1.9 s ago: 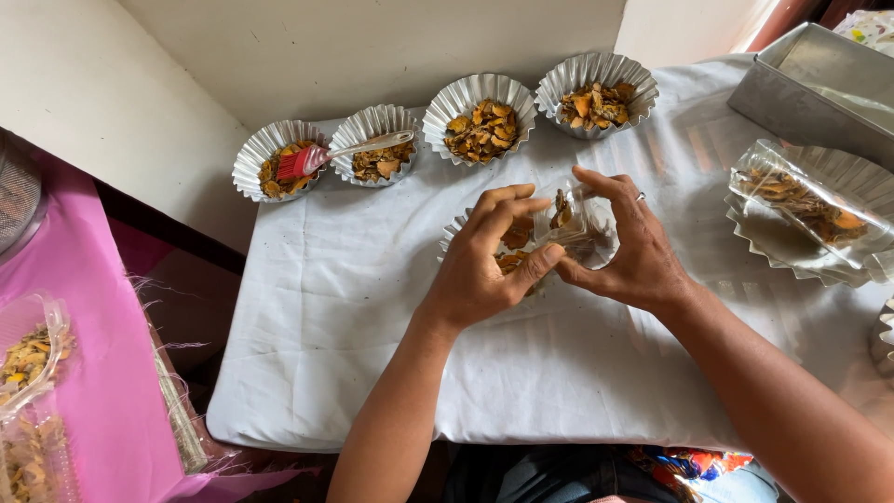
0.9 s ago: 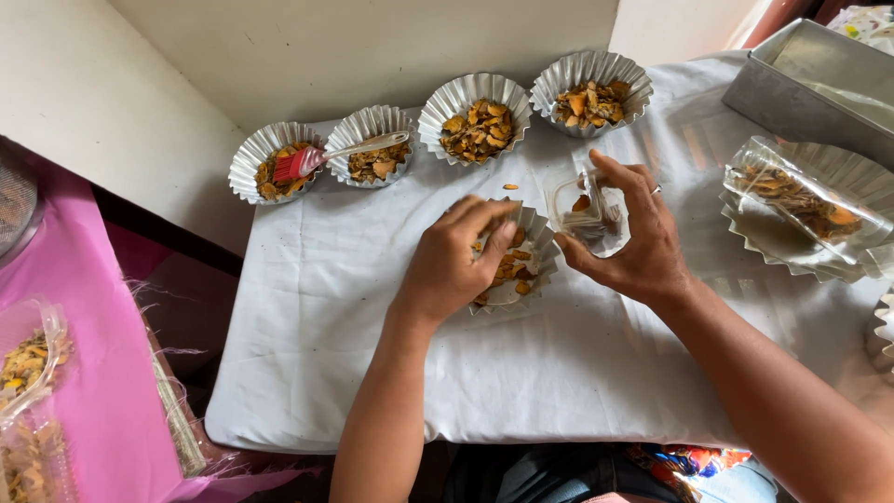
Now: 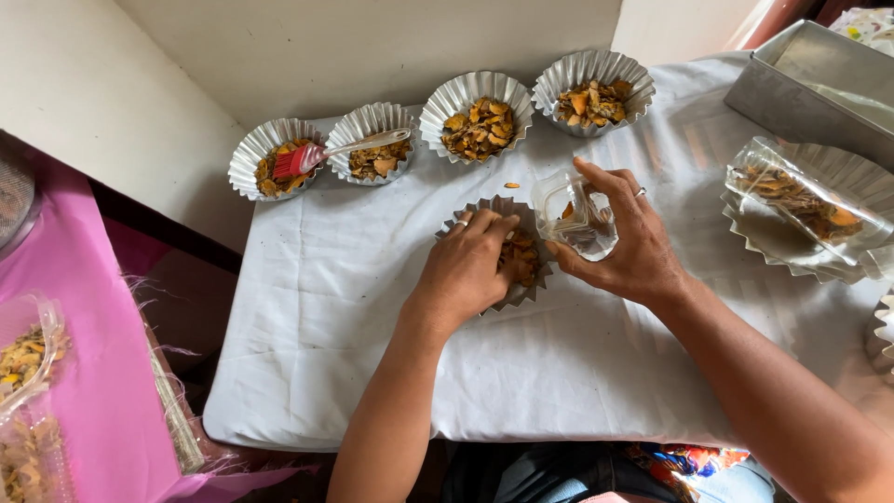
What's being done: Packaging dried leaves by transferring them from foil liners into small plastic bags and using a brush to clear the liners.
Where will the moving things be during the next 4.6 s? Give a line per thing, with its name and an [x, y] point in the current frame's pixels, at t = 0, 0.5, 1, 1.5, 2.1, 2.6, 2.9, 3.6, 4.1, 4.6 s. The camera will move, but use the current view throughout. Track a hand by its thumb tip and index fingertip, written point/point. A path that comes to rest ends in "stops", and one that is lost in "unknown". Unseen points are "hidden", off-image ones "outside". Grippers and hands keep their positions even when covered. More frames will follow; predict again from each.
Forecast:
small clear plastic bag: [577, 218] [578, 215] [574, 219] [555, 230] [575, 227] [566, 236] [579, 198] [586, 186] [575, 199] [562, 219]
bunch of dried orange-brown leaves: [514, 258] [515, 254] [496, 228] [513, 237] [556, 220] [551, 231] [577, 192] [586, 184] [572, 195] [552, 217]
left hand: [514, 261]/[513, 226] [514, 260]/[514, 248] [502, 236]/[506, 220] [526, 220]/[510, 208] [540, 240]/[541, 194] [538, 224]/[532, 182] [511, 227]/[509, 213] [499, 299]/[501, 253] [502, 266]/[506, 262] [486, 197]/[487, 192]
right hand: [549, 249]/[578, 159] [558, 245]/[577, 161] [558, 246]/[560, 174] [543, 260]/[541, 188] [550, 256]/[573, 169] [541, 274]/[560, 179] [559, 231]/[599, 149] [568, 222]/[609, 142] [558, 237]/[594, 149] [551, 255]/[565, 175]

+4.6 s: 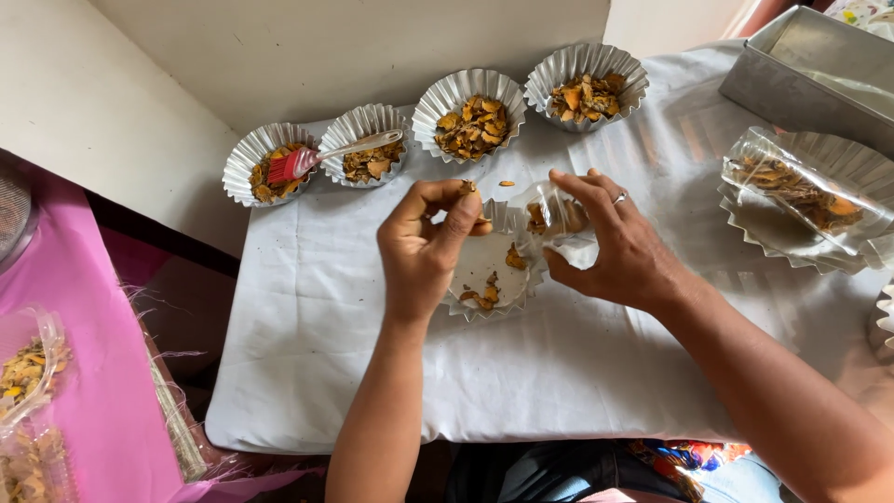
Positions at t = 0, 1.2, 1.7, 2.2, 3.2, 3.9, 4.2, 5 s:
small clear plastic bag: [556, 219] [586, 178] [574, 185] [571, 192] [552, 222] [558, 211] [557, 209] [552, 215]
bunch of dried orange-brown leaves: [545, 218] [585, 178] [571, 185] [568, 189] [534, 222] [546, 209] [545, 207] [537, 215]
left hand: [476, 201]/[478, 195] [502, 262]/[523, 259] [479, 299]/[488, 268] [495, 287]/[496, 272] [510, 213]/[517, 190] [491, 279]/[506, 268] [489, 278]/[496, 272] [543, 238]/[529, 198]
right hand: [547, 256]/[558, 174] [566, 218]/[613, 136] [563, 222]/[600, 139] [563, 230]/[595, 142] [545, 260]/[560, 177] [554, 247]/[571, 161] [551, 248]/[570, 162] [543, 256]/[561, 167]

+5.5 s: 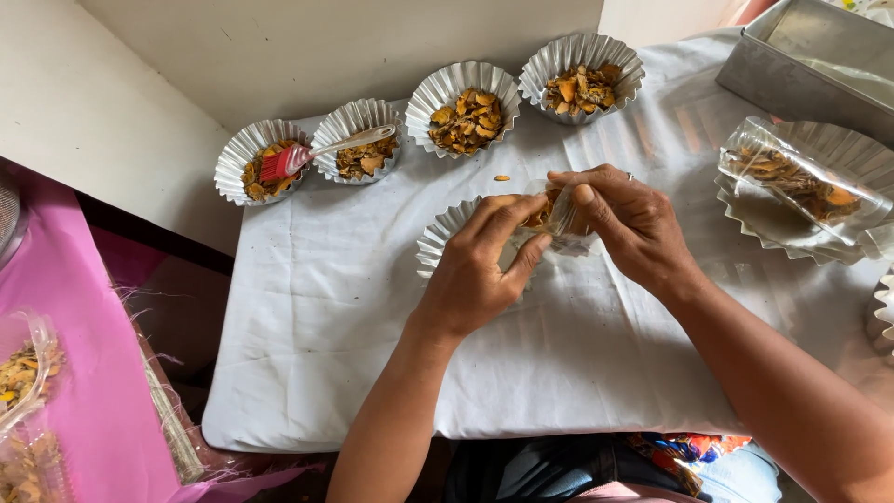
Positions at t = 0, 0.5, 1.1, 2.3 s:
small clear plastic bag: [562, 214] [566, 217] [573, 217] [568, 242]
bunch of dried orange-brown leaves: [545, 212] [555, 214] [565, 217] [571, 246]
left hand: [548, 237]/[547, 198] [553, 238]/[554, 203] [560, 237]/[553, 215] [554, 238]/[549, 225]
right hand: [573, 192]/[553, 186] [581, 186]/[559, 186] [591, 187]/[571, 195] [571, 222]/[565, 221]

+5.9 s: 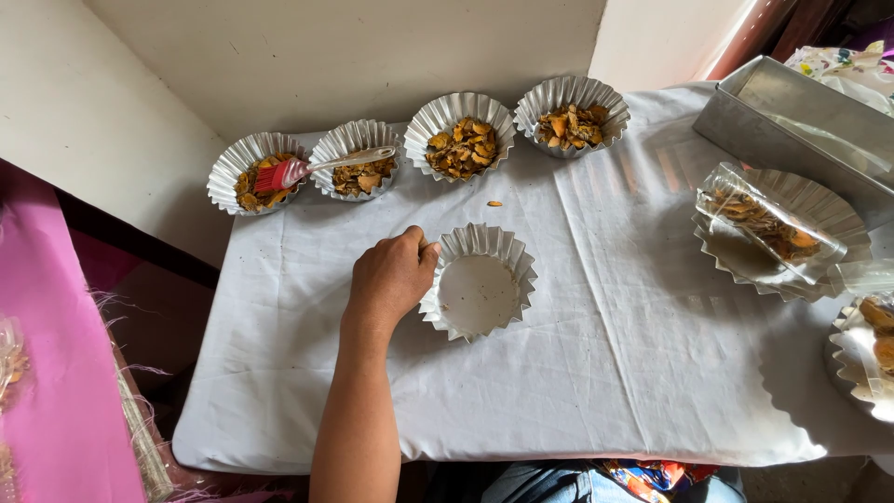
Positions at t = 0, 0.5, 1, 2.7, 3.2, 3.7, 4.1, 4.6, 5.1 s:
fluted foil liner: [476, 282] [469, 275] [430, 247] [413, 240] [413, 238] [412, 237] [418, 238] [501, 231] [591, 228]
fluted foil liner: [571, 117] [571, 117] [571, 117] [571, 117] [571, 117] [571, 117] [534, 235] [441, 254] [455, 250]
left hand: [430, 247]/[422, 267] [419, 242]/[413, 257] [366, 249]/[367, 255] [345, 232]/[341, 241] [344, 234]/[337, 236] [353, 240]/[351, 243] [353, 246]/[361, 235] [424, 224]/[427, 212] [492, 273]/[458, 269]

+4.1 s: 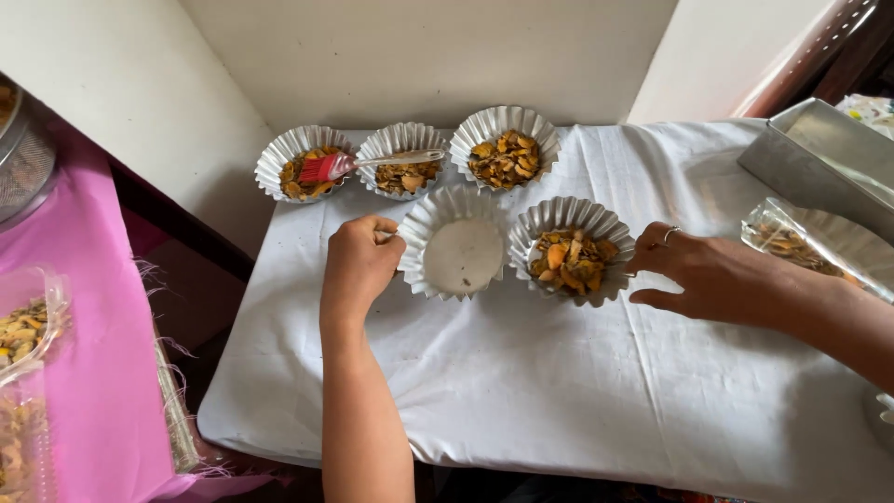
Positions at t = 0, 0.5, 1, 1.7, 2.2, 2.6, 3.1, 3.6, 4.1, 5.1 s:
fluted foil liner: [454, 243] [545, 243] [627, 250] [615, 246] stops
fluted foil liner: [571, 251] [483, 259] [494, 257] [477, 246] [490, 246] stops
red silicone brush with clear handle: [369, 162] [369, 162] [369, 162] [369, 162] [353, 133] [393, 231] [368, 230] [378, 224] [399, 242] [425, 259]
dried orange leaf piece: hidden hidden hidden hidden hidden hidden [470, 264] [472, 254] [536, 214] [613, 234]
left hand: [393, 243]/[400, 234] [471, 228]/[472, 217] [530, 283]/[494, 277] [495, 249]/[475, 254] [366, 194]/[331, 159] [378, 198]/[379, 162] [377, 203]/[383, 169] [424, 186]/[399, 162] [458, 206]/[441, 173] [464, 202]/[453, 178]
right hand: [638, 300]/[621, 271] [597, 313]/[579, 239] [656, 318]/[652, 256] [462, 138]/[466, 128] [432, 136]/[442, 137] [451, 257]/[455, 244] [519, 290]/[519, 282] [465, 260]/[485, 248] [547, 216]/[535, 230] [518, 273]/[514, 255]

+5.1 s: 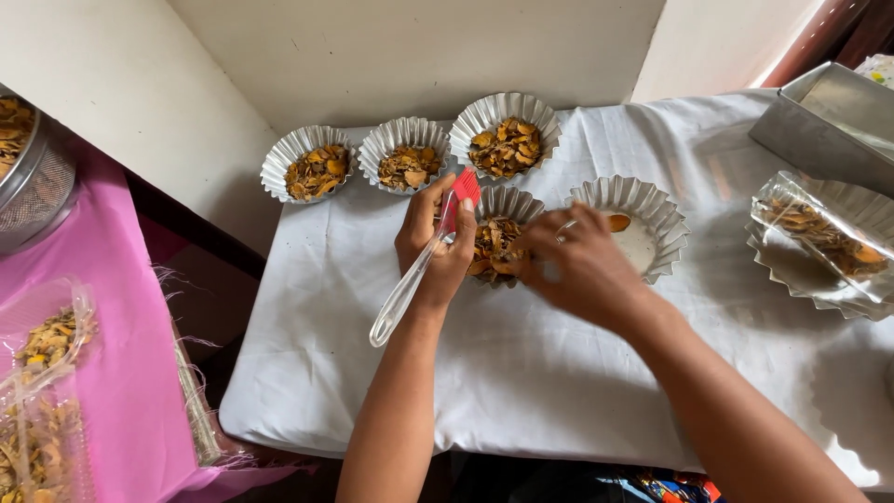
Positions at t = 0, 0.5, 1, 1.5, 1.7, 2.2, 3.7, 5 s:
red silicone brush with clear handle: [426, 256] [424, 252] [437, 254] [425, 249] [425, 249] [426, 251] [424, 252] [429, 235]
left hand: [461, 198]/[448, 174] [468, 203]/[457, 177] [481, 213]/[476, 189] [464, 202]/[454, 180] [464, 202]/[456, 179] [471, 205]/[462, 182] [462, 202]/[455, 176] [460, 201]/[454, 182]
right hand: [521, 264]/[516, 247] [533, 242]/[522, 234] [540, 232]/[536, 223] [583, 210]/[588, 184] [521, 251]/[528, 247] [530, 239]/[522, 230] [515, 257]/[510, 260] [480, 279]/[493, 272]

